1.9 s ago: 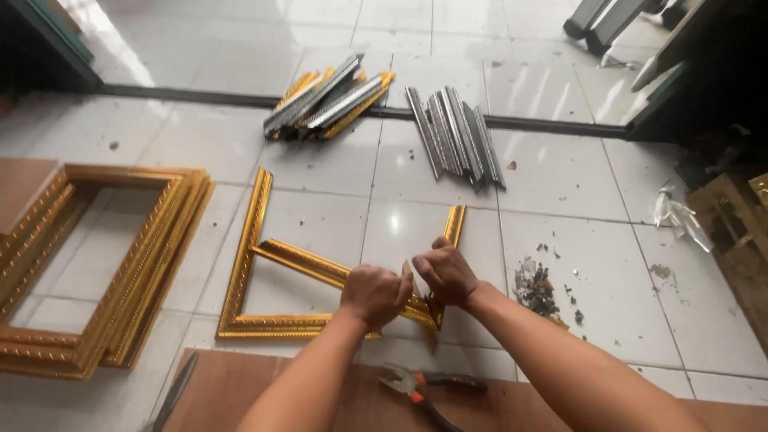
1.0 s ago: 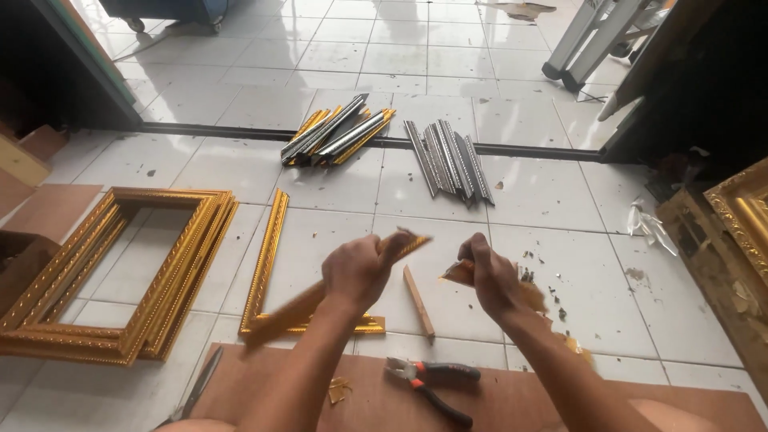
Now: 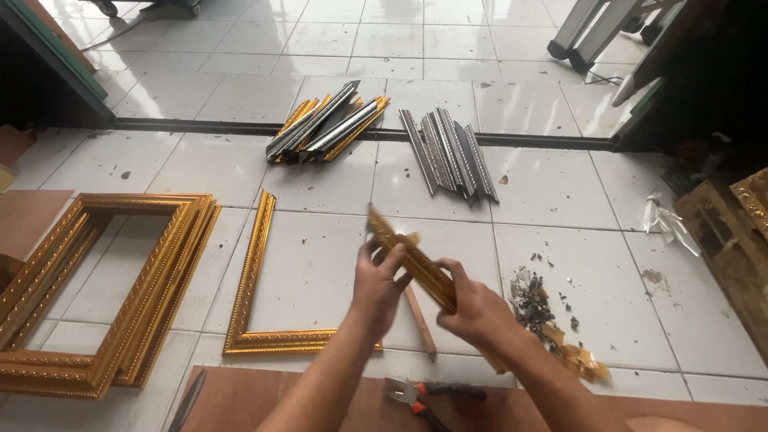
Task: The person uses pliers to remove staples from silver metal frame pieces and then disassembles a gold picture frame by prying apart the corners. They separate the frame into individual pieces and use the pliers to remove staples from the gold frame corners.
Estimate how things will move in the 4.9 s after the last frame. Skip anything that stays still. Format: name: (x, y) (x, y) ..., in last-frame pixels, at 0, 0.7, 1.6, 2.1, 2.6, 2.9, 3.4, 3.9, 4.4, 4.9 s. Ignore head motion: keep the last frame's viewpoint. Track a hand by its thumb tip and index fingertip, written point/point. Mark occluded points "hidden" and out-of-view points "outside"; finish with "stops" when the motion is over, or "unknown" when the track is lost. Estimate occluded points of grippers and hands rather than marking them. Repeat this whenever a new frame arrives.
long gold frame piece: (437, 284) (486, 301) (489, 315) (490, 325) stops
short gold frame piece: (430, 269) (477, 279) (487, 289) stops
long gold frame piece: (250, 271) (274, 265) (347, 290) (348, 291) (347, 285) (343, 295) (345, 289) (345, 279) (379, 323) (373, 281)
short gold frame piece: (300, 342) (370, 280) (453, 274) (451, 271) (448, 265) (444, 267) (446, 265) (399, 263) (410, 305) (447, 256)
left hand: (413, 235)/(385, 232) (384, 291)/(373, 269) (394, 292)/(386, 308) (395, 290)/(387, 309) (391, 284)/(383, 302) (406, 290)/(392, 312) (408, 288)/(392, 311) (435, 305)/(410, 307) (406, 334)/(408, 337) (371, 262)/(387, 275)
right hand: (444, 321)/(436, 270) (461, 305)/(472, 278) (438, 280)/(469, 271) (404, 286)/(426, 300) (410, 281)/(431, 290) (405, 280)/(424, 296) (413, 279)/(428, 292) (407, 280)/(420, 269) (418, 352)/(402, 335) (457, 286)/(453, 262)

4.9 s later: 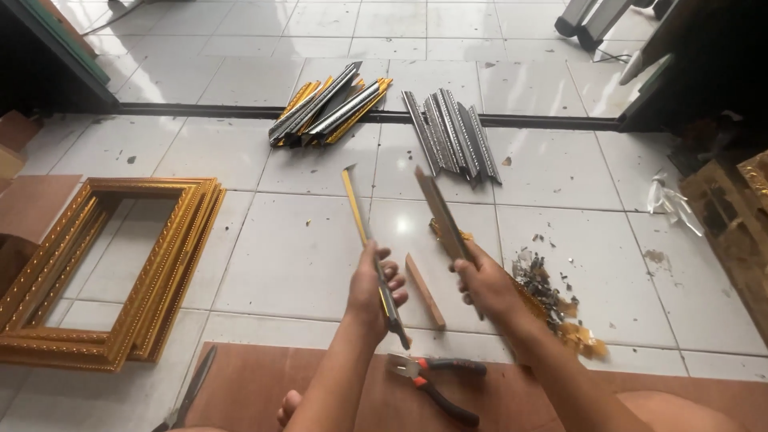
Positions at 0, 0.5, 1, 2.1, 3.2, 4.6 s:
pliers with black and orange handles: (427, 374) (427, 374) (416, 332) (426, 349) (426, 349) (419, 334)
long gold frame piece: (373, 258) (344, 267) (331, 271) (376, 270) (391, 261) (312, 262)
short gold frame piece: (446, 234) (431, 279) stops
left hand: (372, 240)/(387, 253) (351, 257)/(352, 265) (341, 261)/(344, 267) (369, 257)/(389, 266) (378, 254)/(410, 255) (346, 259)/(331, 271)
right hand: (456, 263)/(453, 241) (433, 322)/(435, 303) (418, 353)/(420, 347) (462, 290)/(451, 279) (550, 277)/(550, 269) (437, 359)/(425, 349)

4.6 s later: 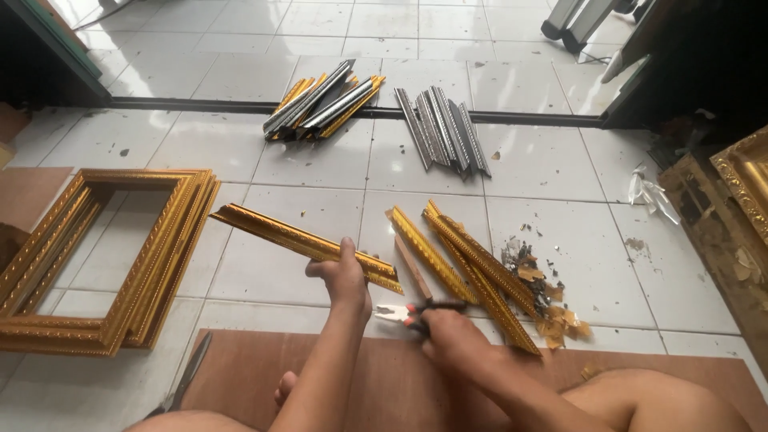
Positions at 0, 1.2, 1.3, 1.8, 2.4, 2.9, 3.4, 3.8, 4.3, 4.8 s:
pliers with black and orange handles: (414, 316) (415, 287) (415, 287) (415, 291) (412, 296) (408, 297) (407, 299) (401, 303) (416, 297) (412, 331)
long gold frame piece: (310, 246) (306, 239) (305, 236) (301, 239) (296, 253) (298, 249) (296, 248) (296, 249) (306, 247) (332, 245)
left hand: (343, 242)/(328, 255) (334, 230)/(319, 244) (334, 228)/(318, 242) (335, 233)/(318, 248) (348, 248)/(316, 257) (348, 247)/(315, 254) (348, 247)/(315, 253) (341, 244)/(312, 252) (350, 244)/(322, 250) (375, 243)/(343, 244)
right hand: (431, 340)/(419, 332) (425, 312)/(412, 289) (425, 313)/(411, 291) (412, 308)/(418, 298) (418, 317)/(416, 321) (413, 322)/(411, 328) (410, 325)/(403, 329) (400, 311)/(393, 326) (418, 310)/(416, 309) (409, 282)/(409, 284)

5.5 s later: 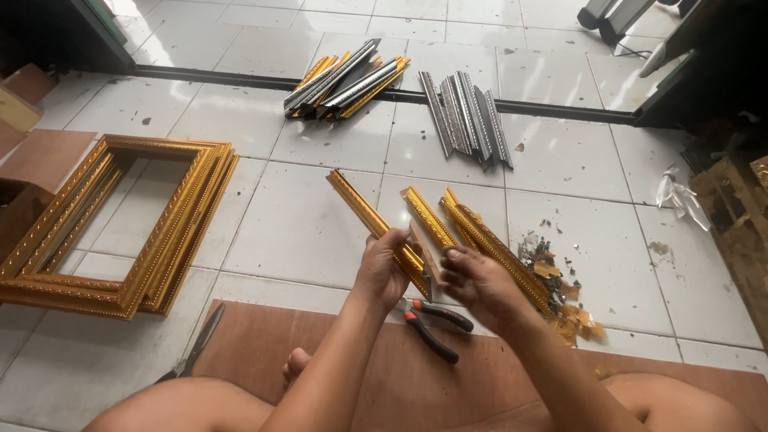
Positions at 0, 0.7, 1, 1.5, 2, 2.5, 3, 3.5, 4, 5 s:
pliers with black and orange handles: (425, 319) (425, 319) (425, 319) (417, 317) (436, 277) (428, 301) (428, 301) (428, 301) (428, 301) (447, 258)
long gold frame piece: (382, 233) (441, 238) (401, 270) (355, 269) (359, 272) (365, 271) (385, 266) (381, 269) (387, 264) (341, 289)
left hand: (413, 229)/(390, 228) (446, 268)/(427, 257) (422, 285)/(424, 251) (428, 253)/(416, 226) (424, 245)/(418, 227) (437, 251)/(424, 235) (453, 248)/(442, 230) (453, 250)/(440, 233) (453, 243)/(442, 228) (413, 241)/(399, 217)
right hand: (451, 256)/(446, 252) (516, 217)/(492, 234) (456, 242)/(446, 263) (431, 340)/(435, 332) (437, 293)/(444, 305) (472, 230)/(461, 235) (477, 228)/(469, 229) (475, 235)/(475, 239) (482, 240)/(479, 241) (433, 288)/(430, 258)

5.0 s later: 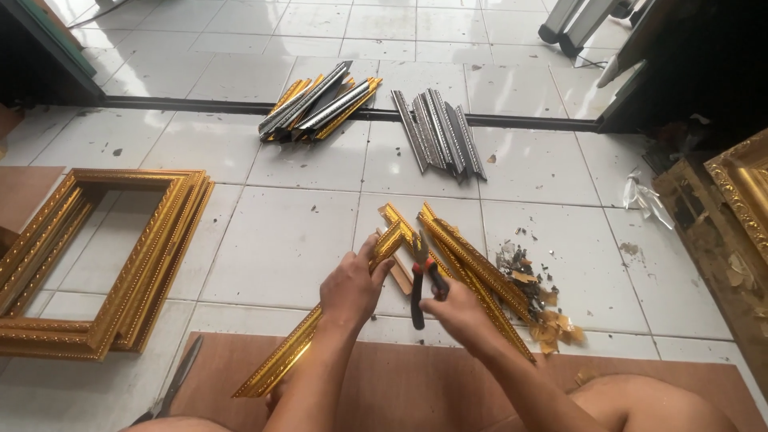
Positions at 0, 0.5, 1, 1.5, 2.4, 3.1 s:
pliers with black and orange handles: (425, 274) (428, 275) (418, 281) (420, 283) (412, 288) (426, 295)
left hand: (391, 258)/(376, 235) (396, 260)/(378, 240) (396, 260)/(383, 240) (400, 260)/(384, 239) (399, 264)/(385, 249) (392, 256)/(382, 243)
right hand: (414, 304)/(410, 274) (411, 281)/(421, 306) (414, 290)/(407, 300) (415, 290)/(408, 305) (416, 293)/(402, 295) (420, 313)/(438, 303)

